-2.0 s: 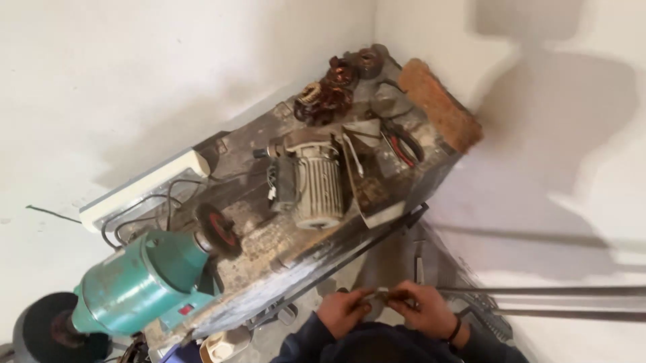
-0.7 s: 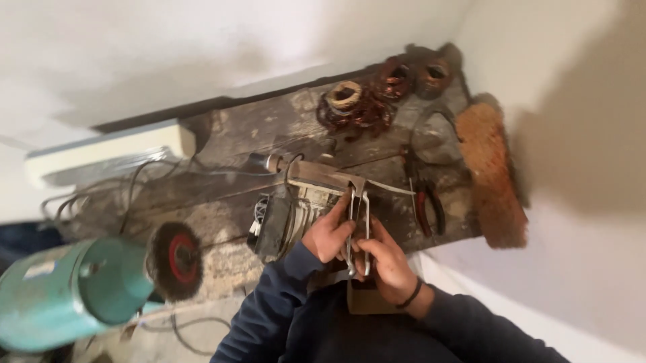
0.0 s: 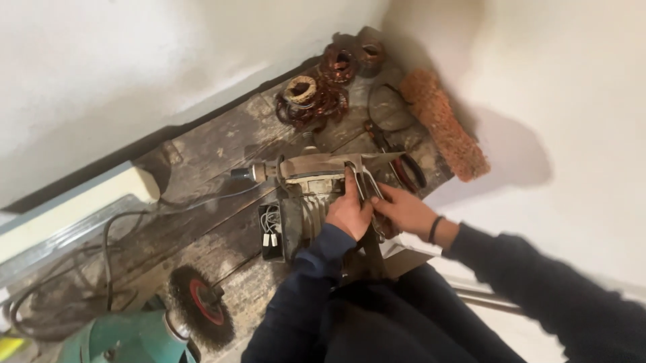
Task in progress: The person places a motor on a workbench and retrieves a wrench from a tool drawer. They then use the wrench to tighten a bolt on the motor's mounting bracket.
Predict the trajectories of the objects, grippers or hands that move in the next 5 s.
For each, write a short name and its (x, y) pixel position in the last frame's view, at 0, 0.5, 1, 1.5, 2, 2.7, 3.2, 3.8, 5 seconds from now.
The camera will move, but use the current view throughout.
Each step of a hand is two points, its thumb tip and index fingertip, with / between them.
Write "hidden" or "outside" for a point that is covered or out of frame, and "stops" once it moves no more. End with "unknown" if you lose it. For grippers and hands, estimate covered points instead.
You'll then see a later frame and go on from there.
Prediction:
silver combination wrench: (381, 199) (374, 192) (378, 194) (375, 197) (370, 193) (373, 189) (379, 189) (376, 187) (365, 172)
silver wrench: (363, 197) (364, 196) (367, 199) (356, 197) (350, 192) (360, 196) stops
left hand: (369, 203)/(342, 166) (371, 199)/(342, 164) (374, 193)/(341, 165) (359, 195)/(349, 172) (354, 189)/(340, 161) (365, 190)/(340, 164) (363, 187)/(345, 167) (367, 190)/(354, 177) (364, 193)/(349, 176)
right hand: (373, 199)/(366, 195) (372, 189)/(373, 197) (378, 191)/(372, 184) (373, 194)/(367, 184) (368, 190)/(362, 183) (375, 189)/(366, 195) (379, 194)/(371, 199) (375, 194)/(371, 203) (367, 187)/(364, 175)

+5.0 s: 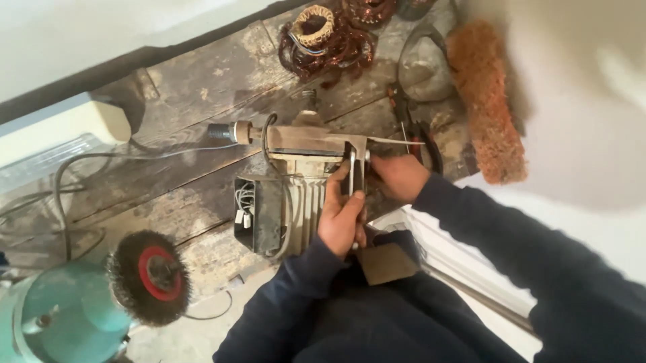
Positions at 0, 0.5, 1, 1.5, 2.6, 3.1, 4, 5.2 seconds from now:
silver combination wrench: (370, 161) (381, 190) (383, 202) (368, 182) (390, 205) (386, 190) (376, 195) (362, 174)
right hand: (369, 178)/(369, 161) (382, 195)/(377, 197) (383, 182)/(377, 200) (366, 199)/(358, 184) (388, 188)/(387, 205) (384, 171)/(381, 186) (376, 193)/(373, 200) (360, 181)/(360, 169)

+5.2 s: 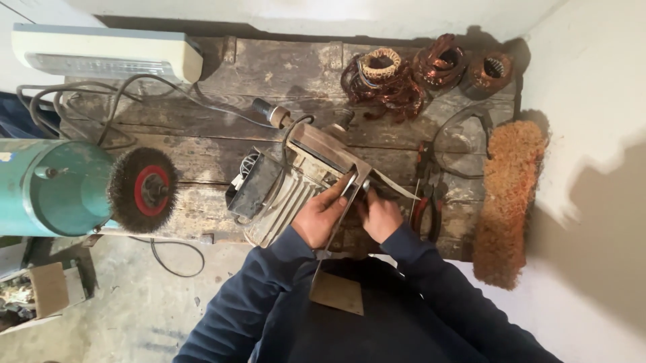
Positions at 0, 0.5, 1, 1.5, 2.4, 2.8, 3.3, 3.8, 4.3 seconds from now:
grey ribbed pump motor with mounting bracket: (300, 184) (298, 181) (299, 180) (299, 181) (293, 181) (289, 185) (286, 176) stops
silver combination wrench: (364, 199) (365, 230) (362, 209) (353, 222) (361, 228) (356, 227) (344, 215) (347, 213) (343, 222)
silver wrench: (341, 200) (339, 195) (340, 191) (337, 200) (335, 194) (323, 210) (324, 192) stops
left hand: (344, 200)/(349, 175) (343, 198)/(351, 174) (345, 196)/(351, 169) (341, 200)/(348, 173) (340, 198)/(343, 172) (342, 212)/(339, 167) (332, 191)/(336, 162) (329, 193)/(336, 162) (331, 196)/(342, 170)
right hand: (360, 204)/(365, 193) (373, 211)/(363, 230) (375, 190)/(363, 201) (347, 218)/(342, 219) (373, 209)/(361, 231) (364, 199)/(351, 220) (353, 188)/(339, 210) (353, 187)/(339, 210) (334, 215)/(334, 224)

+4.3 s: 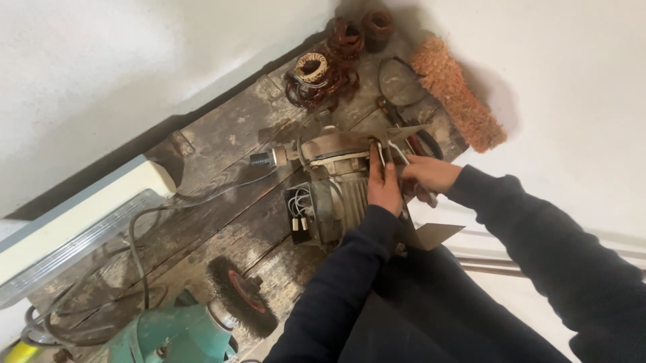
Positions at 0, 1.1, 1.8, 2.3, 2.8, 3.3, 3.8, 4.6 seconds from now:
grey ribbed pump motor with mounting bracket: (341, 185) (342, 184) (346, 183) (348, 185) (349, 186) (358, 179) (358, 186) (361, 179)
silver combination wrench: (413, 173) (422, 142) (407, 152) (402, 174) (392, 173) (383, 167) (392, 164) (435, 164)
silver wrench: (384, 168) (388, 168) (387, 173) (390, 174) (386, 171) (386, 172) (391, 175) (394, 160)
left hand: (390, 164)/(375, 144) (394, 163)/(373, 140) (403, 167)/(372, 142) (403, 174)/(377, 145) (401, 174)/(374, 149) (403, 177)/(377, 150) (401, 164)/(381, 148) (418, 158)/(378, 146)
right hand: (404, 174)/(405, 183) (413, 144)/(431, 148) (398, 154)/(412, 160) (402, 162)/(393, 171) (397, 197)/(387, 181) (391, 178)/(381, 160) (395, 169)/(383, 168) (424, 149)/(427, 168)

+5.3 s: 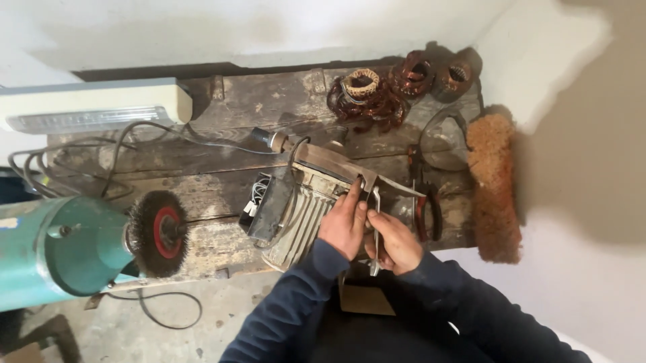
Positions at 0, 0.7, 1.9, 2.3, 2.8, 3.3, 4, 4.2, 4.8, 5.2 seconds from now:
silver combination wrench: (376, 232) (391, 238) (437, 173) (404, 176) (398, 187) (395, 191) (372, 239) (360, 238) (361, 241) (355, 230)
silver wrench: (358, 197) (348, 209) (355, 196) (354, 195) (355, 198) (354, 204) (354, 212) (351, 216) (349, 221) (341, 224)
left hand: (363, 205)/(356, 179) (347, 215)/(355, 179) (351, 207)/(355, 182) (356, 207)/(353, 183) (360, 210)/(352, 183) (358, 220)/(349, 184) (362, 210)/(356, 186) stops
right hand: (374, 211)/(361, 224) (390, 225)/(381, 232) (452, 164)/(434, 156) (442, 162)/(413, 176) (439, 179)/(401, 196) (411, 194)/(389, 185) (363, 286)/(351, 267) (348, 284)/(340, 273) (356, 282)/(349, 247) (351, 256)/(351, 232)

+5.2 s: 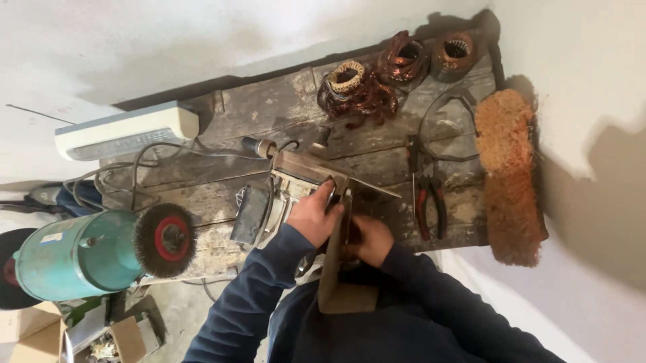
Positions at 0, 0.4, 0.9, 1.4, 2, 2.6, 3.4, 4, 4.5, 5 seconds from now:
grey ribbed pump motor with mounting bracket: (296, 210) (294, 209) (294, 201) (293, 198) (294, 196) (289, 199) (288, 205) (290, 200) stops
silver combination wrench: (348, 222) (352, 201) (344, 193) (343, 192) (342, 195) (350, 195) (345, 227) (344, 224) (346, 226) (352, 208)
silver wrench: (322, 217) (315, 217) (317, 197) (313, 220) (317, 195) (320, 188) (328, 192) stops
left hand: (339, 206)/(332, 182) (335, 204)/(326, 180) (327, 189)/(329, 183) (320, 190)/(320, 189) (320, 197)/(319, 182) (321, 192)/(323, 178) (327, 211)/(325, 176) stops
right hand: (344, 248)/(344, 223) (361, 213)/(357, 192) (345, 202)/(346, 197) (348, 192)/(341, 196) (344, 195)/(343, 202) (360, 192)/(358, 210) (354, 200)/(350, 217) (349, 196)/(350, 215) (352, 194)/(351, 218) (358, 204)/(335, 209)

